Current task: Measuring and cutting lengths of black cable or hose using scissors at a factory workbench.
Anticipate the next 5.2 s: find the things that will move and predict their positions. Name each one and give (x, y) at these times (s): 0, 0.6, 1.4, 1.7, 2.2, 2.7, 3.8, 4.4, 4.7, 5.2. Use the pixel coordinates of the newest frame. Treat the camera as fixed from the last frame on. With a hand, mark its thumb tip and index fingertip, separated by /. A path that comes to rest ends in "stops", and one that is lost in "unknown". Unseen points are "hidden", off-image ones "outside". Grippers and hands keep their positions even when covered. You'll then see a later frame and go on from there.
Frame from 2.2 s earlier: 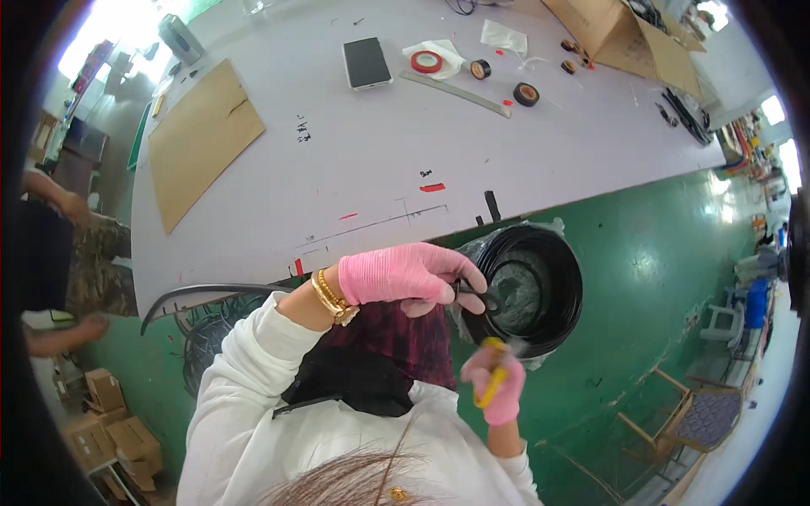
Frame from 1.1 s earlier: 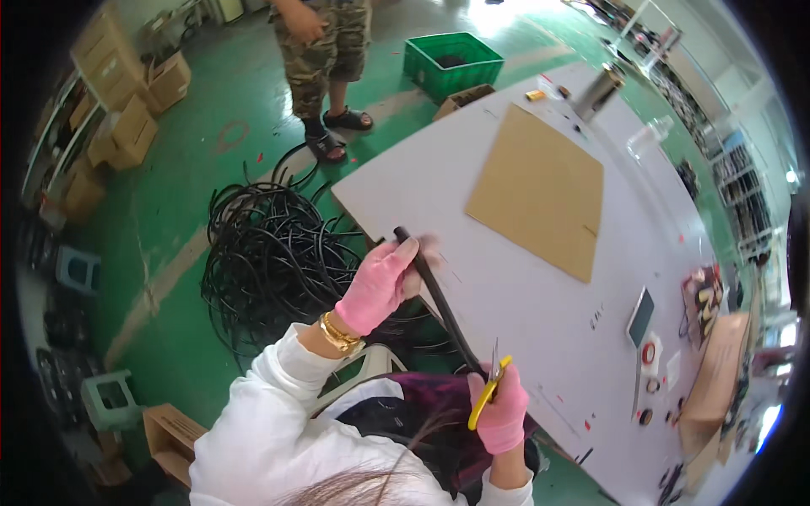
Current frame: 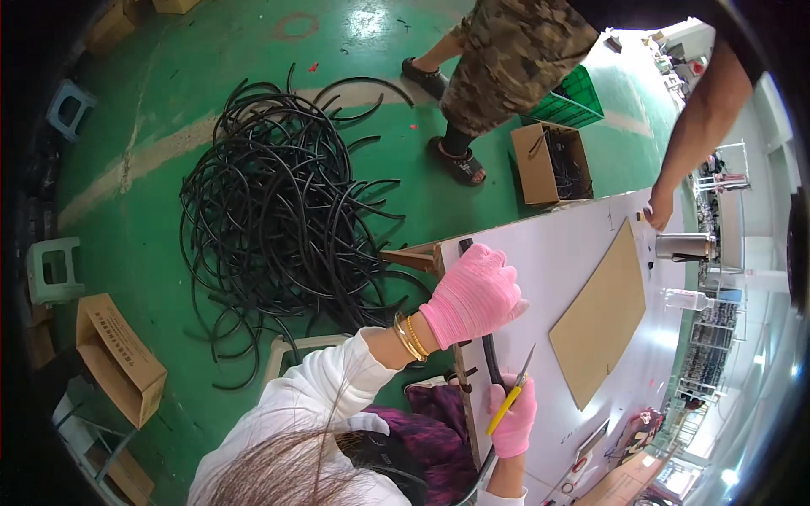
yellow-handled scissors: (514, 392) (516, 389) (509, 382) (500, 384) outside (494, 504) (495, 496) (498, 498) outside outside
long black hose: (489, 347) (490, 345) (487, 348) (481, 348) (476, 471) (472, 450) (486, 446) (498, 470) (505, 483) (501, 500)
left hand: (514, 304)/(496, 303) (520, 302)/(498, 297) (514, 287)/(508, 272) (508, 283)/(519, 242) (481, 222)/(502, 188) (479, 207)/(501, 183) (490, 493)/(501, 487) (489, 501)/(498, 493) outside/(493, 501) outside
right hand: (492, 389)/(503, 382) (494, 385)/(504, 381) (492, 381)/(500, 378) (488, 384)/(499, 377) outside outside (492, 501)/(490, 503) (495, 505)/(494, 502) outside outside

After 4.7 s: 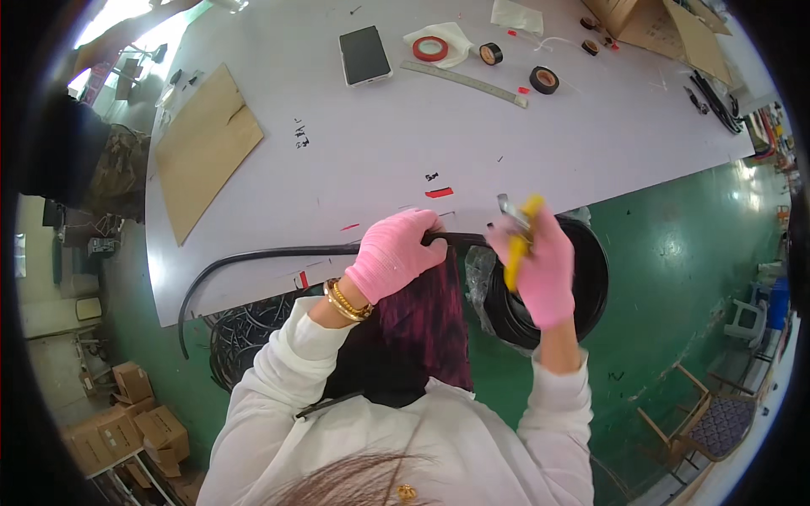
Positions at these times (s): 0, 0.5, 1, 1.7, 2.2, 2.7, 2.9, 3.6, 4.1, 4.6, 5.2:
yellow-handled scissors: (520, 231) (439, 329) (435, 329) (434, 344) (495, 332) (324, 332) (300, 327) (238, 282) (231, 277) (232, 275) (248, 287)
long black hose: (323, 250) (297, 286) (289, 289) (269, 297) (452, 330) (280, 311) (235, 311) (213, 287) (206, 290) (206, 289) (214, 296)
left hand: (442, 240)/(432, 232) (418, 288)/(420, 279) (412, 289)/(411, 279) (403, 307)/(454, 287) (390, 351)/(441, 327) (273, 352)/(275, 316) (202, 320)/(212, 313) (190, 268)/(188, 270) (174, 273)/(187, 289) (174, 274)/(187, 289) (186, 277)/(169, 266)
right hand: (497, 231)/(511, 232) (419, 330)/(421, 323) (414, 328)/(416, 332) (418, 338)/(415, 348) (456, 324)/(485, 317) (309, 342)/(315, 326) (289, 343)/(290, 322) (239, 293)/(237, 284) (239, 291)/(235, 286) (240, 288)/(236, 283) (245, 301)/(246, 286)

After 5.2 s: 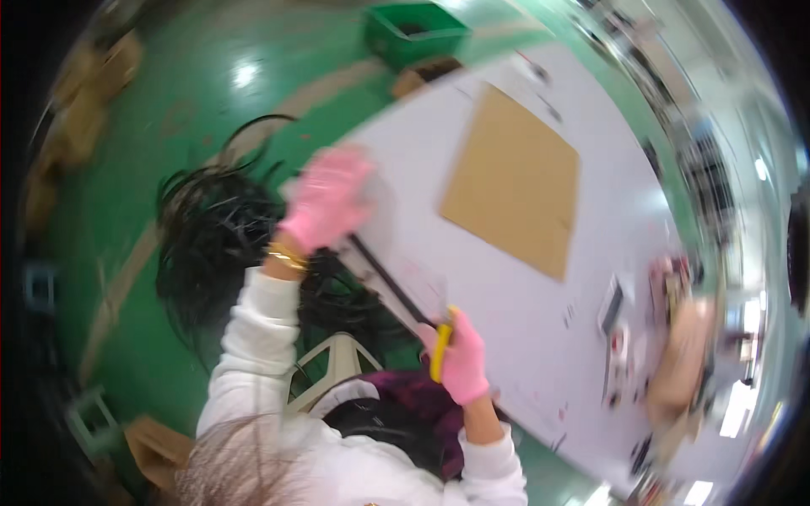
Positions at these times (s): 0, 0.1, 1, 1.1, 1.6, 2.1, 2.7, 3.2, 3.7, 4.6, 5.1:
yellow-handled scissors: (443, 335) (446, 362) (553, 429) (553, 427) (552, 427) (545, 421) (547, 416) (546, 412) (543, 415) (482, 464) (488, 466)
long black hose: (386, 278) (390, 313) (475, 380) (477, 378) (475, 380) (472, 375) (473, 374) (501, 372) (508, 378) (522, 406) (522, 407)
left hand: (365, 202)/(367, 165) (339, 190)/(344, 151) (325, 158)/(338, 127) (325, 158)/(339, 128) (325, 156)/(338, 127) (327, 156)/(341, 128) (327, 156)/(342, 129) (538, 427)/(543, 415) (540, 421)/(540, 411) (526, 449)/(529, 444) (526, 448)/(530, 443)
right hand: (420, 333)/(436, 326) (433, 367)/(448, 355) (546, 436)/(550, 435) (546, 433)/(550, 432) (544, 432)/(549, 431) (540, 428)/(547, 425) (540, 427)/(548, 423) (547, 419)/(547, 420) (544, 421)/(548, 419) (479, 456)/(477, 456) (493, 460)/(478, 457)

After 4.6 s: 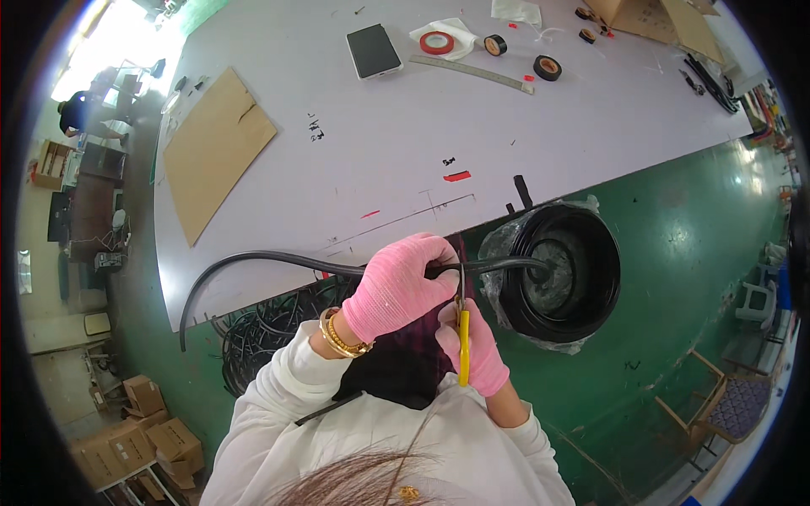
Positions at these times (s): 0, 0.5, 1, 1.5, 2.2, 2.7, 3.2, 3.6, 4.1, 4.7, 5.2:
yellow-handled scissors: (463, 323) (463, 322) (464, 337) (541, 323) (333, 304) (268, 275) (249, 252) (254, 249) (253, 254) (253, 244) (245, 239)
long black hose: (323, 266) (324, 267) (290, 264) (482, 306) (266, 288) (219, 293) (223, 281) (224, 281) (222, 283) (226, 277) (226, 271)
left hand: (445, 275)/(445, 265) (442, 275)/(444, 263) (438, 294)/(490, 283) (432, 324)/(485, 304) (228, 285)/(243, 278) (181, 287)/(167, 288) (188, 274)/(198, 286) (186, 275)/(195, 287) (186, 276)/(195, 289) (187, 274)/(195, 283) (192, 276)/(195, 273)
right hand: (441, 322)/(446, 321) (450, 315)/(441, 324) (444, 333)/(446, 340) (496, 318)/(533, 305) (314, 309)/(308, 290) (269, 288)/(266, 275) (254, 268)/(252, 260) (260, 266)/(256, 257) (257, 266)/(254, 259) (260, 260)/(258, 252) (259, 257)/(254, 245)

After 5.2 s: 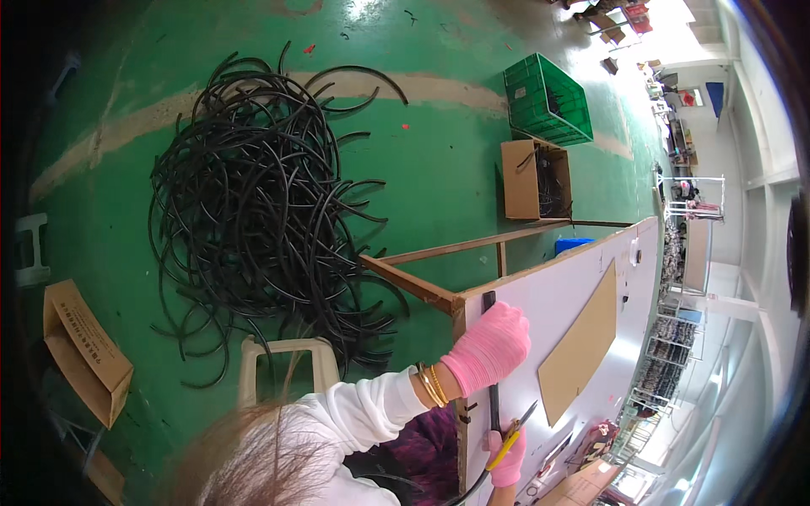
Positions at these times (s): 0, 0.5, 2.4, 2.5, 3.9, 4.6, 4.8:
yellow-handled scissors: (513, 438) (512, 440) (463, 505) (462, 504) (472, 497) outside outside
long black hose: (494, 402) (494, 405) (447, 461) (446, 461) (485, 479) (488, 503) (486, 504)
left hand: (511, 347)/(509, 344) (511, 349)/(509, 348) (491, 240)/(508, 215) (490, 239)/(508, 216) (463, 505)/(472, 500) outside outside
right hand: (490, 433)/(500, 429) (492, 433)/(500, 430) outside outside (467, 504)/(461, 503) outside outside

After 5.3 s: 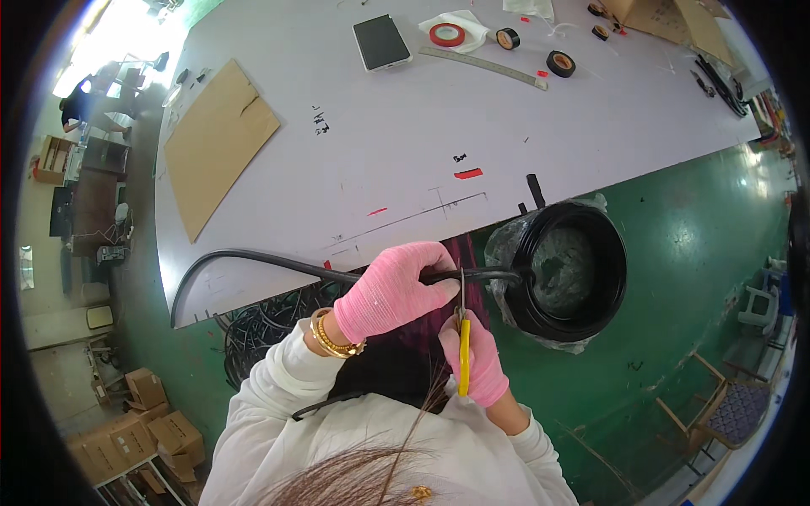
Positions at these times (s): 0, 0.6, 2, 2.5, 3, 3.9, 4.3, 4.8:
yellow-handled scissors: (463, 331) (470, 345) (531, 233) (596, 276) (258, 291) (303, 232) (277, 237) (268, 223)
long black hose: (316, 271) (293, 278) (271, 162) (201, 311) (186, 297) (243, 273) (236, 274) (236, 269)
left hand: (446, 284)/(447, 271) (451, 302)/(491, 287) (56, 282)/(61, 291) (71, 311)/(73, 320) (166, 293)/(194, 305) (189, 269)/(200, 281) stops
right hand: (444, 326)/(445, 332) (456, 344)/(456, 346) (491, 217)/(513, 178) (561, 264)/(596, 229) (257, 310)/(252, 292) (304, 245)/(300, 235) (281, 247)/(283, 243) (274, 246)/(289, 231)

